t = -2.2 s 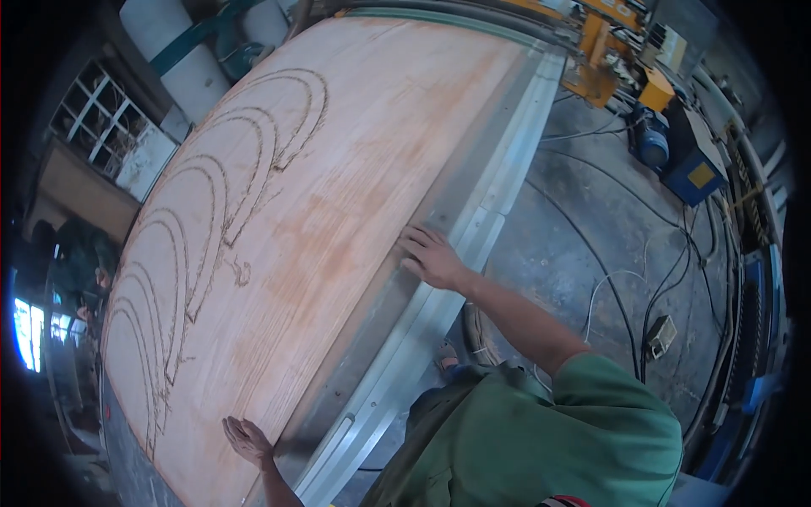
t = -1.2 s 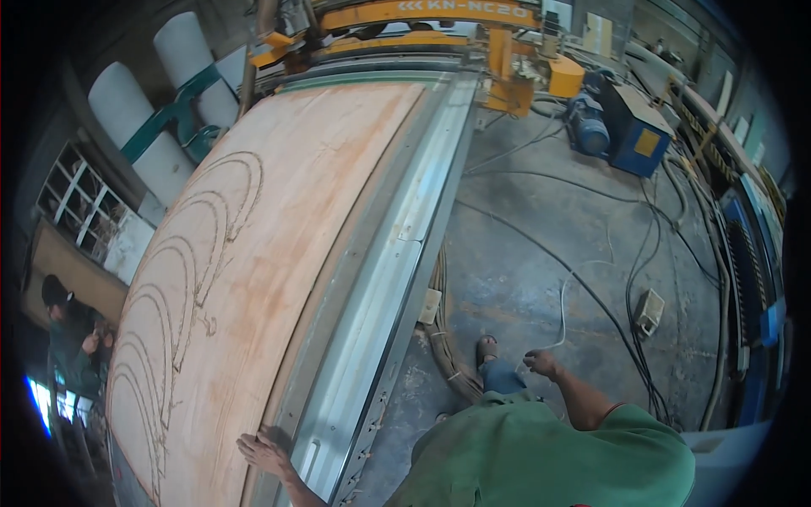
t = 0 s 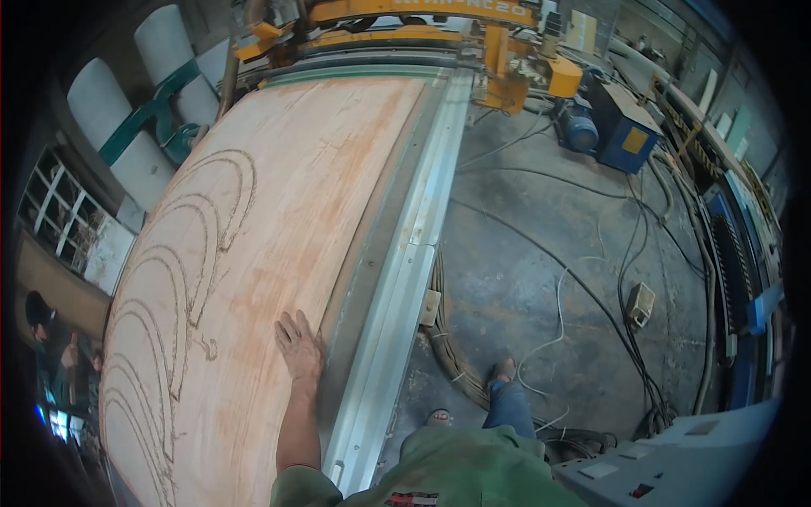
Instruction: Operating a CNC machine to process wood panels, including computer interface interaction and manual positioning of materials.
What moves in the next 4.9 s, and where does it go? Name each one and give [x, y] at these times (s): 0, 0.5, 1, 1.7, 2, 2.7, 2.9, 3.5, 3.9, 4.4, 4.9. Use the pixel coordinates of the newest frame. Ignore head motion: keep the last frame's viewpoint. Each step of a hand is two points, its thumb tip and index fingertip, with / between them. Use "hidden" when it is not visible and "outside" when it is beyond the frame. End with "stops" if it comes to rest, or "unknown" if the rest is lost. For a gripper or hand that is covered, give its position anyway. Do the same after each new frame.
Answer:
left hand: [318, 334]/[297, 314] [328, 321]/[308, 302] outside/[514, 503] outside outside outside outside unknown
right hand: [534, 460]/[536, 456] [527, 502]/[527, 499] outside outside outside unknown

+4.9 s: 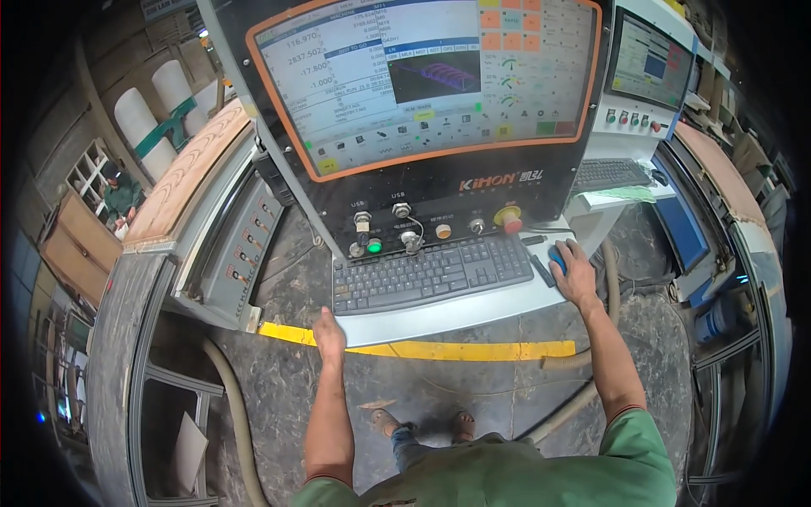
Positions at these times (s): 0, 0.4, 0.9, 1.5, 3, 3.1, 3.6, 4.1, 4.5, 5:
blue and black computer mouse: [559, 257] [559, 251] [530, 250] [552, 255] [546, 254] [547, 254] [546, 254] stops
left hand: [321, 306]/[331, 323] [320, 305]/[329, 318] [321, 309]/[326, 315] [317, 303]/[325, 319] [313, 305]/[317, 316] stops

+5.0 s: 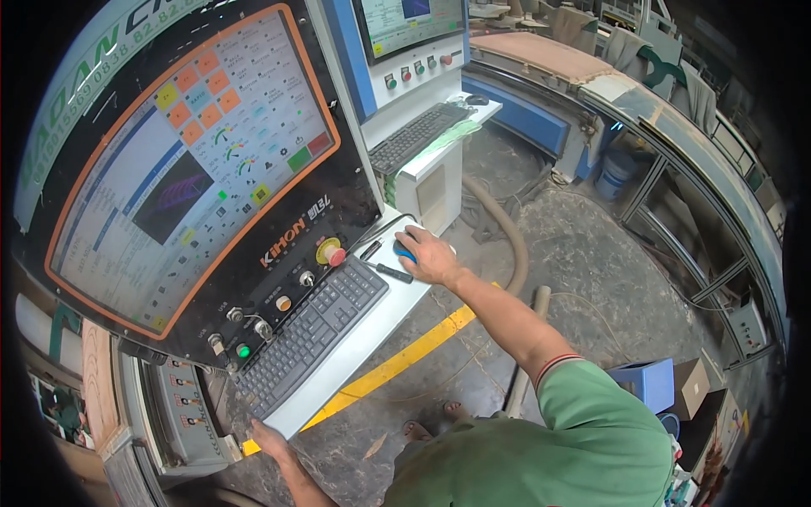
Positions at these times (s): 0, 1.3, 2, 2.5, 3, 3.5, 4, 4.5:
blue and black computer mouse: [405, 248] hidden [428, 249] [428, 249] [428, 249] [428, 249] [428, 249] hidden
left hand: [252, 417]/[261, 418] [426, 395]/[424, 400] [426, 407]/[422, 409] [391, 406]/[389, 411] [450, 386]/[443, 391] [494, 359]/[487, 362] [556, 240]/[549, 238] [470, 111]/[463, 109]
right hand: [406, 259]/[401, 233] [470, 468]/[468, 465] [436, 486]/[436, 481] [466, 503]/[464, 499] [462, 491]/[461, 487] [486, 487]/[483, 493] [565, 486]/[563, 484] [558, 456]/[555, 459]

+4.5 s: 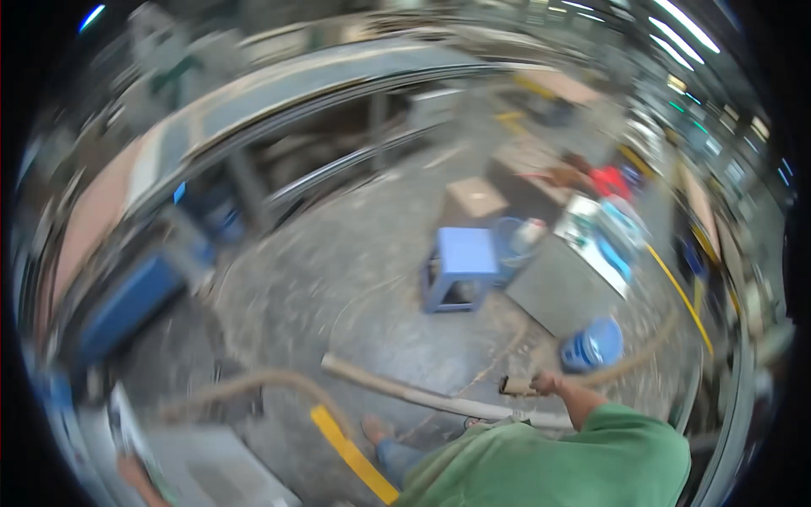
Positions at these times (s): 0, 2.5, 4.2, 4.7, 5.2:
slim silver metal tool: hidden hidden hidden [385, 189] [512, 100]
right hand: [525, 383]/[526, 384] [492, 390]/[493, 388] [383, 295]/[388, 270] [392, 212]/[401, 231] [506, 109]/[506, 114]

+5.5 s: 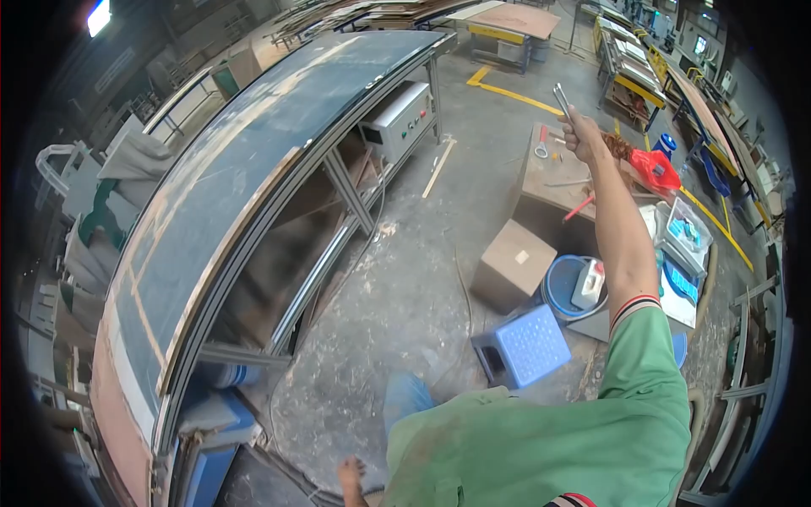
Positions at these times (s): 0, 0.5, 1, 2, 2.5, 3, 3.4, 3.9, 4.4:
slim silver metal tool: [563, 101] [541, 49] [539, 27] [552, 4] [558, 1] hidden hidden hidden hidden
left hand: [355, 461]/[356, 462] [331, 262]/[333, 268] [400, 162]/[392, 165] [496, 76]/[496, 80] [512, 55]/[514, 56] [553, 59]/[552, 63] [581, 43]/[582, 47] [591, 43]/[592, 45] [582, 50]/[583, 54]
right hand: [567, 110]/[557, 122] [546, 56]/[545, 62] [544, 29]/[544, 34] [556, 7]/[556, 9] [561, 0]/[561, 2] [531, 3]/[533, 3] [526, 24]/[524, 25] [534, 32]/[533, 35] [543, 33]/[543, 35]

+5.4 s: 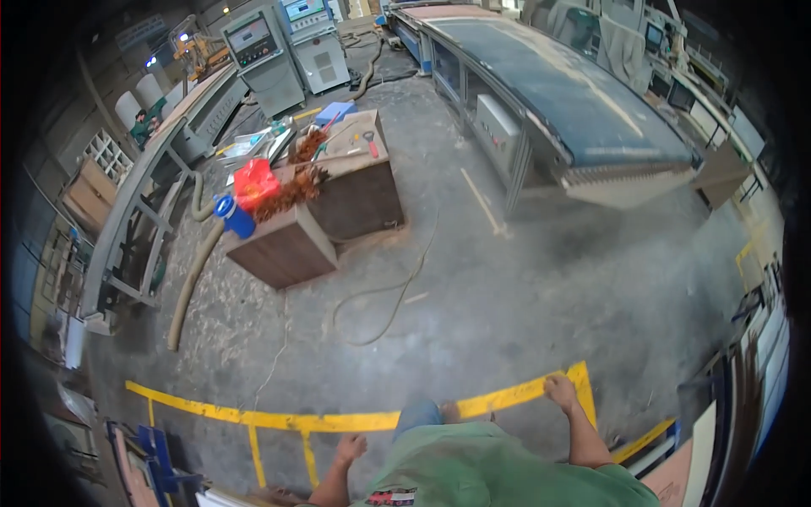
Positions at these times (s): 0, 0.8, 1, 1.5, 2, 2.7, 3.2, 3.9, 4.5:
left hand: [365, 435]/[366, 440] [401, 141]/[400, 147] [413, 149]/[413, 158] [376, 80]/[375, 85] [376, 89]/[377, 94] [284, 79]/[283, 83] [254, 92]/[255, 94] [242, 76]/[246, 82] [243, 75]/[246, 79]
right hand: [547, 386]/[546, 384] [501, 115]/[501, 115] [469, 63]/[470, 64] [442, 59]/[443, 60] [378, 40]/[377, 42] [301, 48]/[300, 48] [285, 51]/[287, 48] stops

